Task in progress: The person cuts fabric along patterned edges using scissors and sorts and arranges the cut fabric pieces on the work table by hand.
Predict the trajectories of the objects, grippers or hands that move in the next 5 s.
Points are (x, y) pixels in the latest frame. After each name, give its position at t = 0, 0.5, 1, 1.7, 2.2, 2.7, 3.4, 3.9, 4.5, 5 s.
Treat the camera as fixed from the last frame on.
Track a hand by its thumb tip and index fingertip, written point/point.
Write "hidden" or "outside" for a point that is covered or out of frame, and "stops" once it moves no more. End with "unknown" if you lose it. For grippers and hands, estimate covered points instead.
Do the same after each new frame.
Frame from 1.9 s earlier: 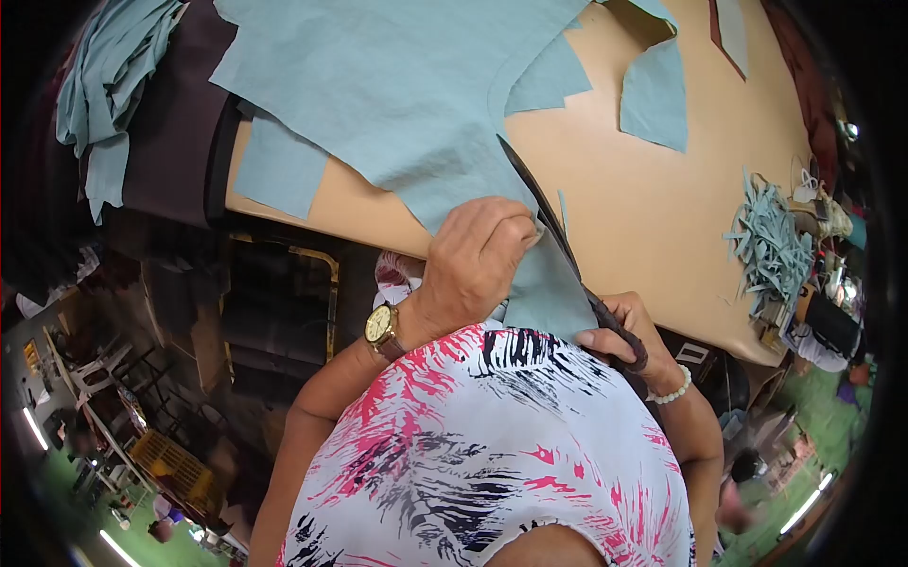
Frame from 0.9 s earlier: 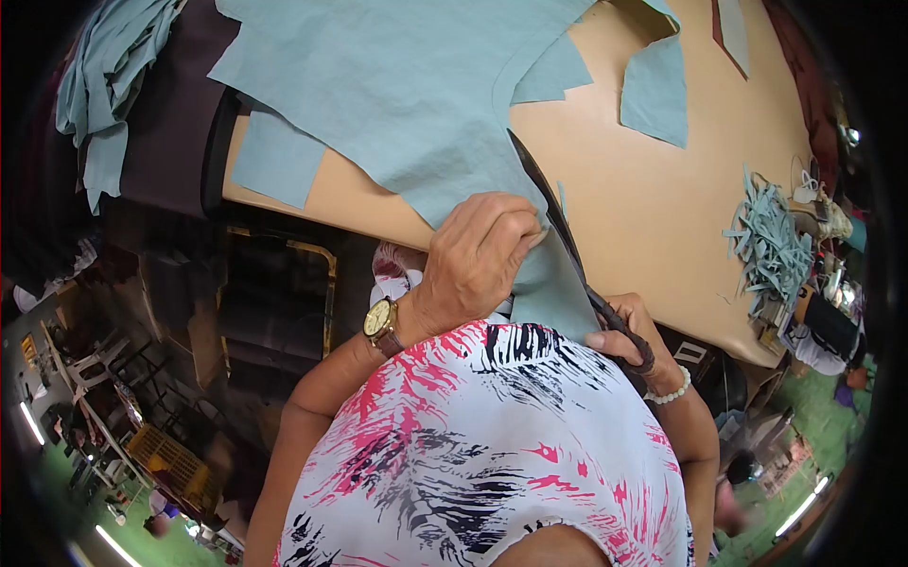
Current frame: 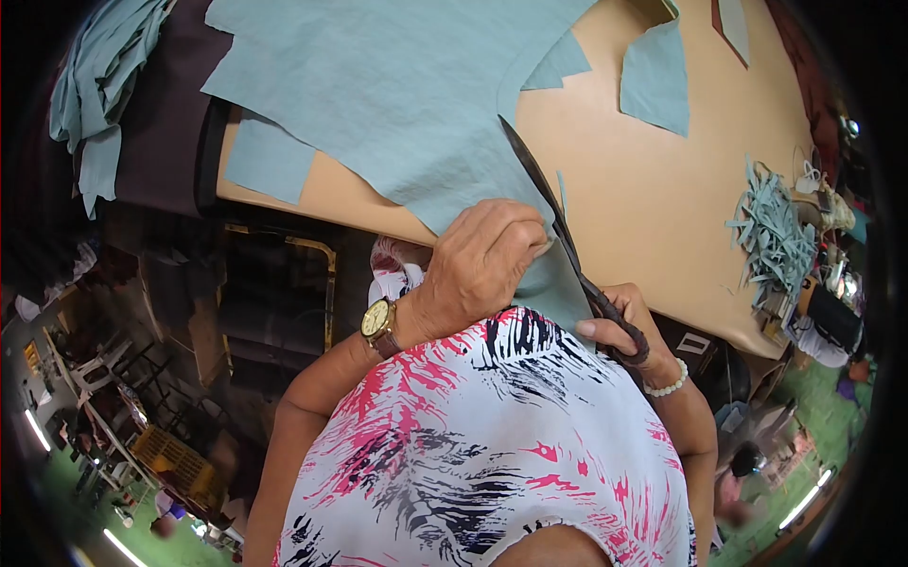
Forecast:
large black scissors: (572, 255) (569, 261) (573, 279) (575, 298) (609, 277) (638, 275) (627, 273) (618, 282) (616, 278) (619, 292)
large light blue fabric piece: (390, 64) (389, 66) (396, 63) (421, 72) (473, 22) (513, 27) (508, 44) (517, 55) (531, 55) (563, 63)
left hand: (539, 243)/(534, 235) (539, 244)/(535, 238) (550, 256)/(544, 246) (560, 270)/(557, 261) (546, 186)/(560, 121) (569, 194)/(611, 166) (565, 214)/(611, 189) (568, 218)/(614, 194) (584, 226)/(623, 199) (594, 239)/(633, 212)
right hand: (578, 325)/(603, 337) (568, 328)/(591, 343) (566, 333)/(591, 344) (559, 339)/(576, 352) (598, 335)/(610, 356) (640, 350)/(641, 366) (627, 338)/(632, 358) (611, 345)/(614, 362) (601, 350)/(609, 367) (599, 360)/(607, 376)

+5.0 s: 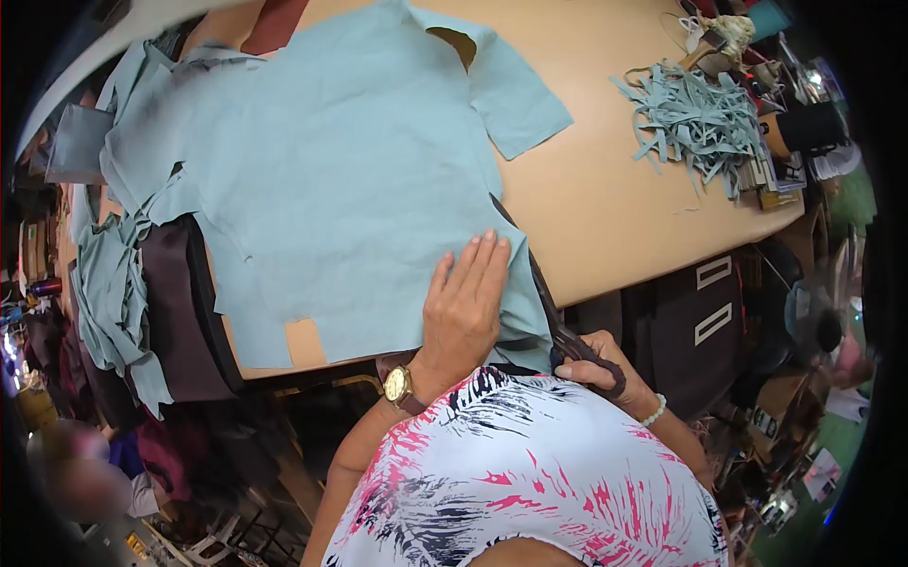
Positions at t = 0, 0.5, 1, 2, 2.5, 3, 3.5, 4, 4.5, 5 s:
large black scissors: (548, 303) (544, 303) (543, 306) (531, 292) (533, 295) (530, 295) (532, 299) (532, 296) (536, 245) (479, 214)
large light blue fabric piece: (369, 181) (380, 183) (381, 185) (382, 194) (386, 196) (385, 198) (385, 197) (382, 189) (370, 158) (317, 205)
left hand: (487, 281)/(501, 240) (489, 291)/(511, 251) (490, 295)/(510, 254) (488, 304)/(507, 268) (489, 300)/(508, 268) (489, 303)/(509, 272) (488, 306)/(509, 278) (500, 316)/(506, 273) (289, 175)/(270, 179) (234, 256)/(229, 262)
right hand: (560, 371)/(581, 379) (550, 366)/(563, 374) (543, 372)/(558, 380) (536, 344)/(546, 366) (533, 347)/(543, 370) (533, 344)/(540, 366) (525, 345)/(542, 368) (524, 348)/(544, 373) (554, 292)/(574, 316) (513, 254)/(535, 272)

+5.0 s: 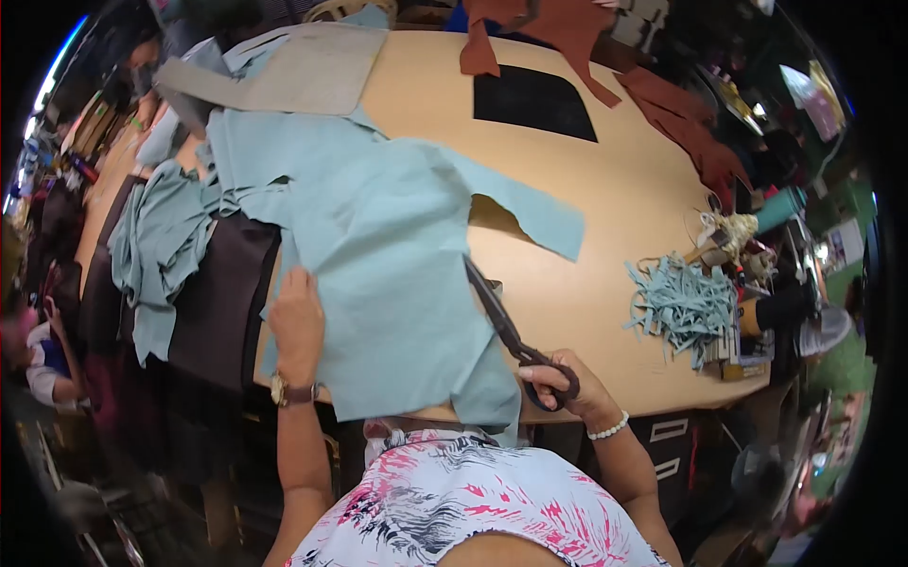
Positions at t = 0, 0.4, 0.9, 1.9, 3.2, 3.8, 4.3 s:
large black scissors: (511, 337) (492, 364) (493, 358) (502, 371) (496, 367) (501, 373) (502, 376)
large light blue fabric piece: (394, 283) (384, 318) (403, 309) (380, 292) (382, 299) stops
left hand: (313, 285)/(306, 287) (392, 211)/(387, 195) (449, 166)/(433, 146) (465, 346)/(458, 325) (466, 340)/(462, 334) (467, 347)/(468, 340) (467, 349)/(470, 342)
right hand: (524, 369)/(533, 386) (506, 403)/(519, 413) (507, 402)/(522, 413) (516, 419)/(530, 429) (517, 410)/(521, 428) (522, 419)/(524, 433) (517, 423)/(524, 436)

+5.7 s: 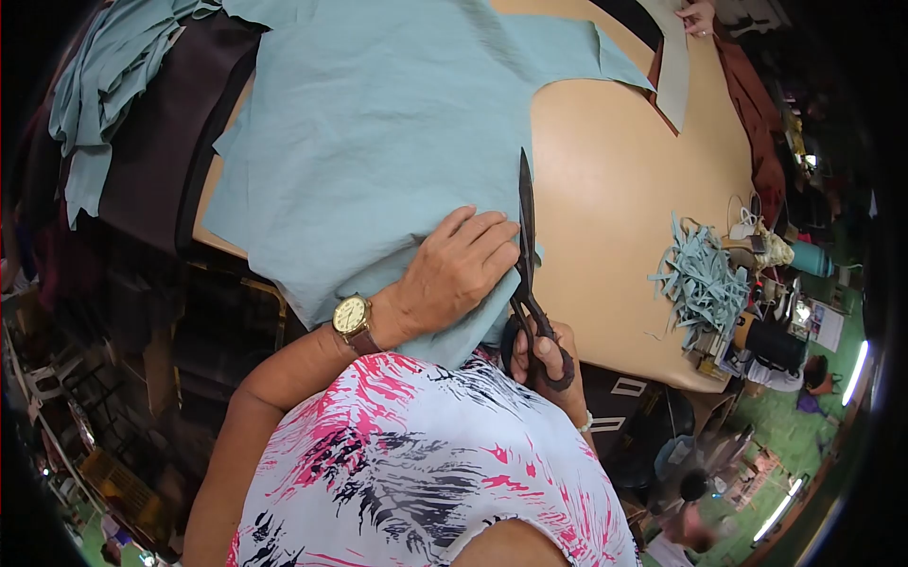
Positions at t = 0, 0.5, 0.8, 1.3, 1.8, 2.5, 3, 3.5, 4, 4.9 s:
large black scissors: (526, 272) (526, 279) (529, 276) (527, 256) (530, 263) (528, 266) (528, 261) (528, 269) (535, 270) (543, 286)
large light blue fabric piece: (404, 159) (404, 160) (404, 161) (401, 165) (404, 167) (404, 167) (422, 148) (422, 145) (454, 154) (426, 158)
right hand: (539, 340)/(522, 351) (519, 341)/(521, 355) (536, 345)/(524, 355) (543, 314)/(525, 332) (539, 318)/(531, 337) (524, 321)/(528, 339) (528, 309)/(525, 329) (521, 307)/(523, 334) (534, 301)/(539, 333) (544, 345)/(552, 367)

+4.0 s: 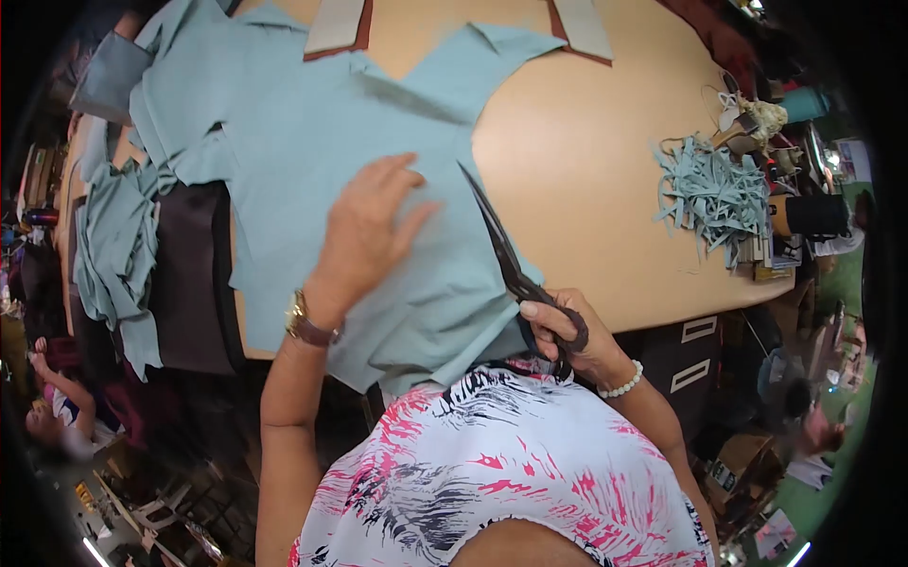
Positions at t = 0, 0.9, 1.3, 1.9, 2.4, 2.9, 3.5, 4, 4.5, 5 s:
large black scissors: (514, 276) (533, 286) (535, 293) (528, 289) (529, 295) (527, 302) (532, 311) (540, 317) stops
large light blue fabric piece: (390, 220) (378, 230) (387, 249) (390, 256) (398, 256) (401, 259) (412, 262) (423, 265) (430, 268) (438, 271)
left hand: (427, 211)/(415, 188) (430, 239)/(427, 221) (432, 239)/(453, 215) (439, 259)/(464, 231) (444, 262)/(472, 233) (446, 266)/(477, 236) (456, 269)/(485, 241) (469, 273)/(496, 243) unknown
right hand: (523, 304)/(544, 330) (554, 339)/(574, 355) (569, 342)/(578, 362) (574, 336)/(577, 358) (560, 343)/(573, 365) (546, 356)/(555, 367) (542, 368)/(557, 377) (542, 373)/(555, 379) (543, 369)/(552, 382) (554, 367)/(555, 383)

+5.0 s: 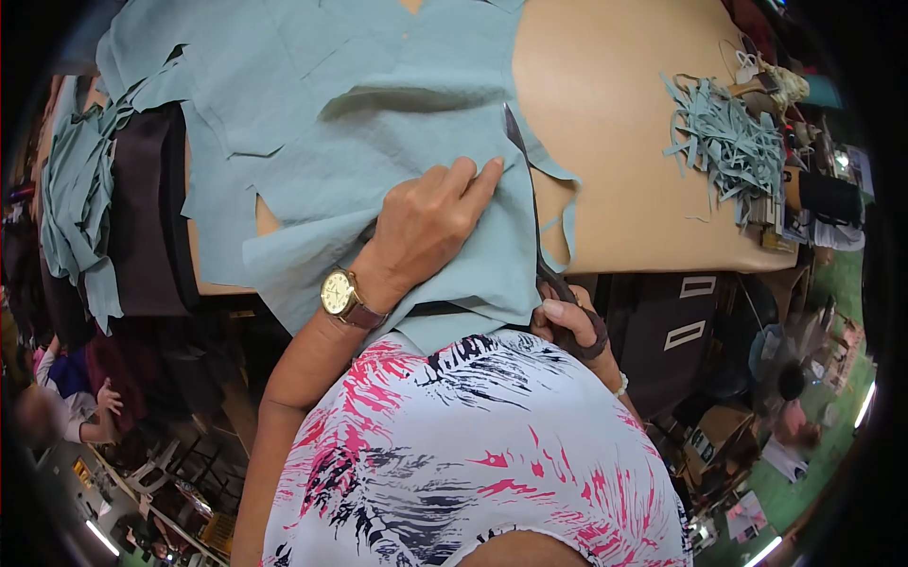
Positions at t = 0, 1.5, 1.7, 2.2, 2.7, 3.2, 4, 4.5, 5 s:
large black scissors: (538, 244) (551, 284) (551, 286) (551, 287) (550, 290) (549, 292) (560, 237) (559, 211) (556, 219)
large light blue fabric piece: (409, 177) (421, 189) (422, 191) (426, 191) (426, 192) (427, 189) (448, 148) (416, 132) (417, 157)
left hand: (468, 196)/(494, 163) (479, 215)/(516, 179) (482, 214)/(516, 179) (494, 214)/(517, 179) (494, 216)/(517, 180) (494, 215)/(519, 180) (475, 17)/outside outside (462, 173)/(477, 132)
right hand: (549, 303)/(548, 324) (529, 301)/(536, 323) (526, 304)/(533, 325) (525, 303)/(535, 326) (524, 306)/(532, 327) (524, 306)/(523, 324) (569, 296)/(582, 322) (574, 262)/(581, 284) (605, 289)/(585, 310)

